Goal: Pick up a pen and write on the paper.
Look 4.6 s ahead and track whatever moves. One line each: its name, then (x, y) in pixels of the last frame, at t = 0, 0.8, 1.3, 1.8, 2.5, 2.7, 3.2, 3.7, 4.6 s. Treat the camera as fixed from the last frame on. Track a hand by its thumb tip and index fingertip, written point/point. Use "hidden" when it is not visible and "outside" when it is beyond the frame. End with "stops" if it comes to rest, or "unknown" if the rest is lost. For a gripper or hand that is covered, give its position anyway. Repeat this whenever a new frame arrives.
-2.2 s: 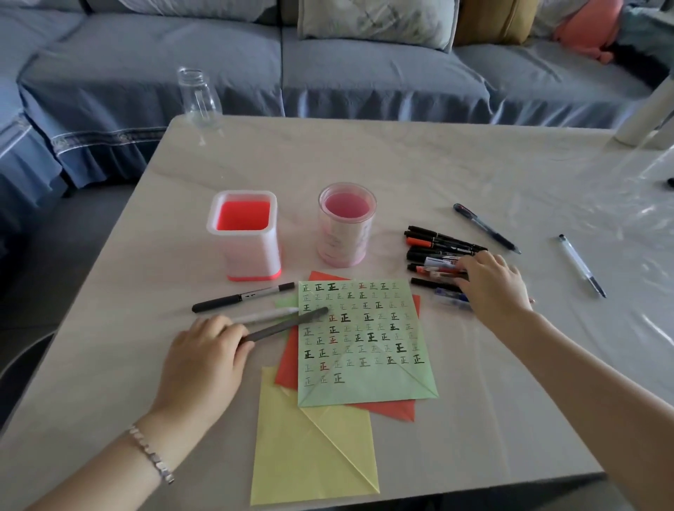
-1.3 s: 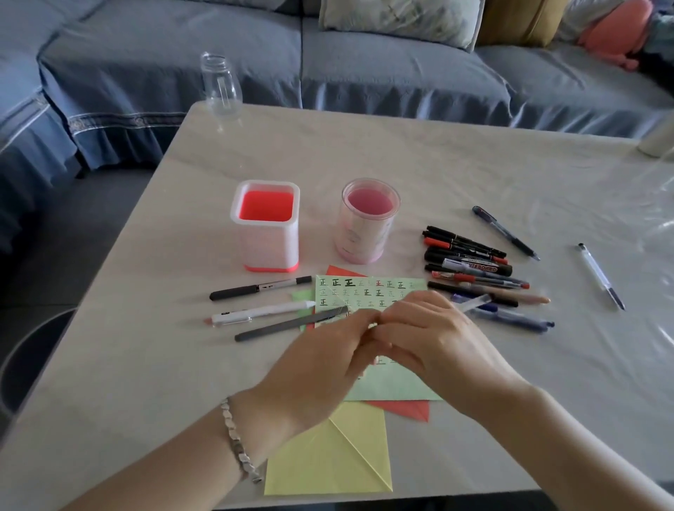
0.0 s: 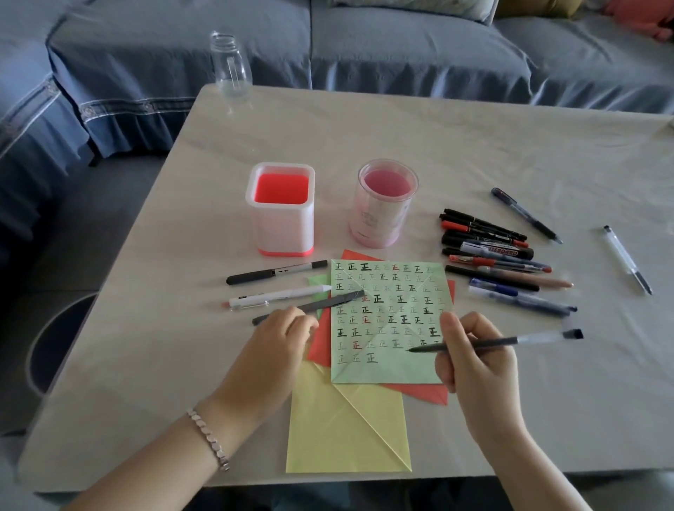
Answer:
clear gel pen with black end: (497, 341) (448, 342) (441, 352) (438, 349) (444, 351) (444, 351) (441, 351) (465, 349) (498, 358)
small clear pen cap: hidden (288, 323) (288, 323) (288, 323) (288, 323) (288, 323) (288, 323) (288, 323) (327, 325)
left hand: (288, 346)/(309, 325) (371, 395)/(384, 372) (372, 396)/(384, 373) (371, 397)/(384, 374) (372, 395)/(384, 374) (371, 395)/(384, 373) (371, 395)/(384, 372) (364, 382)/(376, 360) (340, 322)/(348, 326)
right hand: (447, 312)/(455, 349) (401, 317)/(408, 347) (405, 334)/(417, 364) (402, 334)/(417, 361) (405, 342)/(420, 365) (404, 339)/(420, 364) (404, 345)/(421, 366) (420, 325)/(423, 354) (485, 315)/(445, 348)

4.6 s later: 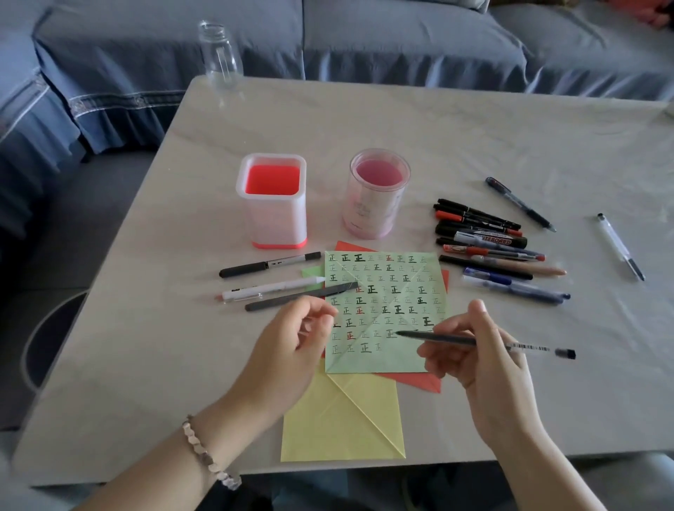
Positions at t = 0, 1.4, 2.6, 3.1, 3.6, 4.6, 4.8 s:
clear gel pen with black end: (487, 342) (525, 332) (304, 284) (307, 289) stops
blue-gray rollerball pen: (483, 244) (483, 244) (499, 232) (459, 313) (449, 311) (493, 342) (491, 343)
left hand: (333, 312)/(340, 316) (472, 327)/(460, 329) (288, 296)/(294, 279) (426, 322)/(423, 288) (403, 327)/(412, 326) (293, 337)/(300, 324) (319, 333)/(332, 308)
right hand: (475, 302)/(436, 335) (488, 303)/(481, 337) (470, 251)/(479, 250) (406, 320)/(406, 319) (397, 293)/(403, 312) (457, 312)/(441, 334) (437, 314)/(439, 337)

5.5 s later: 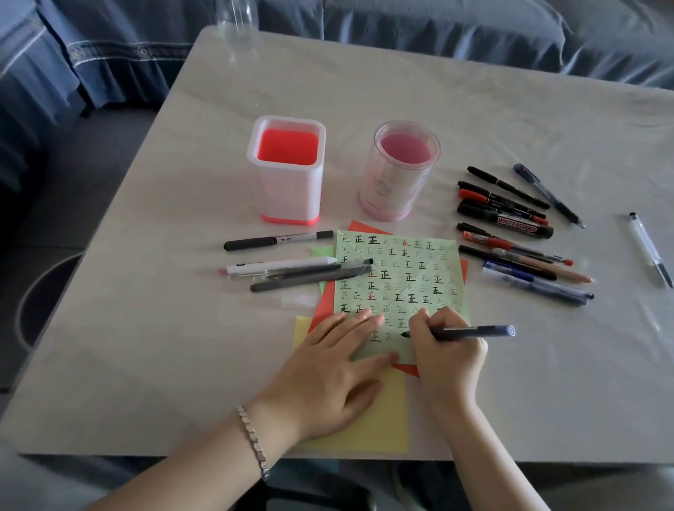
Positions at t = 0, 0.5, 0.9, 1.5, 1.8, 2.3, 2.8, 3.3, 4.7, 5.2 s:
blue-gray rollerball pen: (459, 333) (453, 333) (459, 333) (461, 334) (461, 335) (473, 336) (537, 350) (551, 340) (521, 331) (282, 252)
frosted pen cap: (299, 301) (299, 301) (299, 301) (299, 301) (299, 301) (299, 301) (335, 311) (389, 325) (443, 330) hidden
left hand: (380, 377)/(394, 356) (379, 377)/(392, 356) (379, 377)/(392, 357) (378, 377)/(392, 356) (378, 378)/(392, 356) (379, 377)/(391, 357) (301, 315)/(304, 298) (421, 339)/(405, 318) (455, 335)/(446, 334) (258, 260)/(265, 247)
right hand: (420, 312)/(429, 344) (417, 312)/(423, 343) (421, 314)/(426, 343) (421, 318)/(429, 346) (418, 319)/(429, 347) (431, 317)/(438, 346) (473, 318)/(474, 337) (526, 295)/(498, 326) (482, 296)/(473, 330) (491, 264)/(485, 246)

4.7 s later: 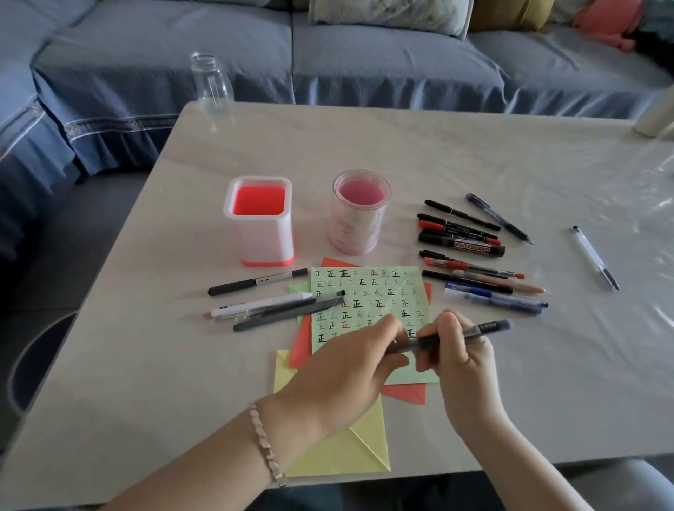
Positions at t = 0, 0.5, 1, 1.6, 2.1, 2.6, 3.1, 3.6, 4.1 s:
blue-gray rollerball pen: (442, 337) (257, 292) (260, 282) (254, 284) stops
black Carbon Black marker: (468, 281) (463, 281) (464, 280) (387, 317) (450, 324) (435, 340) (487, 347) (458, 343) (439, 353)
black marker cap: hidden hidden hidden (358, 326) (391, 341) (377, 367) (289, 324) (278, 311) (278, 311)
left hand: (409, 350)/(401, 350) (237, 301)/(244, 289) (268, 311)/(276, 288) (379, 323)/(377, 337) (395, 338)/(407, 348) (408, 360)/(410, 364) (274, 336)/(282, 323) (374, 399)/(383, 374) (379, 393)/(385, 378)
right hand: (432, 313)/(425, 344) (450, 284)/(444, 269) (438, 269)/(441, 263) (398, 318)/(401, 313) (400, 291)/(406, 332) (394, 332)/(420, 354) (452, 315)/(442, 342) (413, 314)/(427, 356) (406, 331)/(415, 362)

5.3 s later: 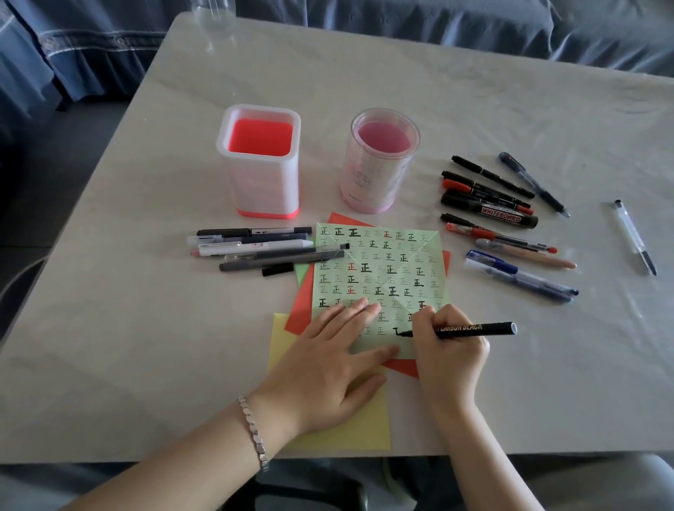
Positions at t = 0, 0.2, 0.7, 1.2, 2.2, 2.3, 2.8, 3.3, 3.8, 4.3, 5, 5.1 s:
black Carbon Black marker: (458, 331) (459, 331) (457, 331) (457, 331) (513, 329) (506, 326) (535, 309) (527, 328) (566, 338) (443, 256) (303, 271) (303, 285)
peach pen: (526, 254) (526, 254) (526, 254) (526, 254) (526, 254) (526, 254) (526, 254) (526, 254) (526, 254) (526, 254) (523, 244) (481, 252)
black marker cap: (278, 270) (278, 270) (278, 270) (278, 270) (286, 275) (283, 277) (359, 300) (381, 320) (411, 322) hidden hidden hidden
left hand: (385, 367)/(392, 351) (384, 367)/(392, 351) (385, 368)/(393, 351) (384, 367)/(392, 351) (278, 293)/(283, 276) (275, 293)/(278, 282) (378, 302)/(374, 299) (400, 327)/(411, 323) (438, 324)/(455, 342) (382, 268)/(390, 272) (286, 268)/(289, 247) (352, 279)/(349, 243)
right hand: (424, 310)/(430, 342) (424, 309)/(431, 340) (420, 307)/(427, 340) (421, 311)/(431, 342) (447, 290)/(447, 316) (454, 288)/(439, 310) (496, 260)/(463, 295) (470, 277)/(448, 313) (492, 289)/(472, 323) (456, 294)/(452, 285) (508, 246)/(502, 236) (466, 259)/(459, 248)

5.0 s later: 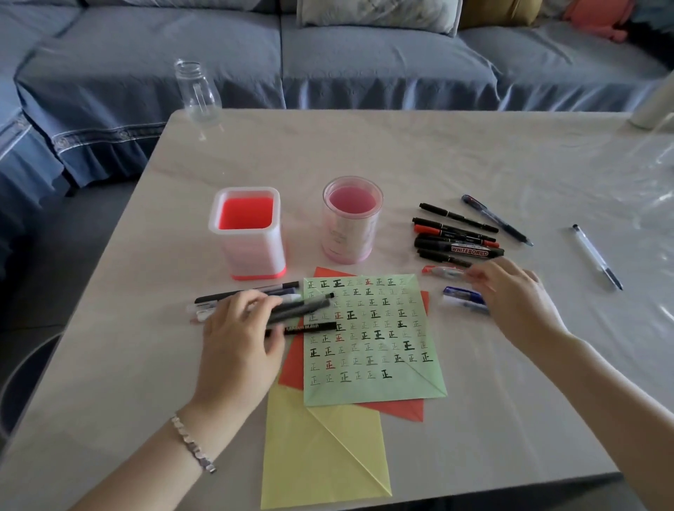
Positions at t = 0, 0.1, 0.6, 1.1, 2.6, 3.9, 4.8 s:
black Carbon Black marker: (286, 330) (279, 346) stops
peach pen: (490, 277) (448, 291) (384, 327) (418, 352) (460, 356) (454, 369) (459, 370)
translucent pen cap with clip: hidden (414, 293) hidden hidden (291, 353) stops
left hand: (277, 325)/(278, 305) (334, 330)/(330, 297) (364, 339)/(370, 341) (403, 368)/(388, 380) (384, 417)/(395, 390) stops
right hand: (477, 281)/(471, 271) (437, 298)/(430, 289) (394, 320)/(408, 306) (388, 337)/(407, 359) (415, 338)/(420, 350) (414, 351)/(432, 378) (420, 355)/(437, 382)

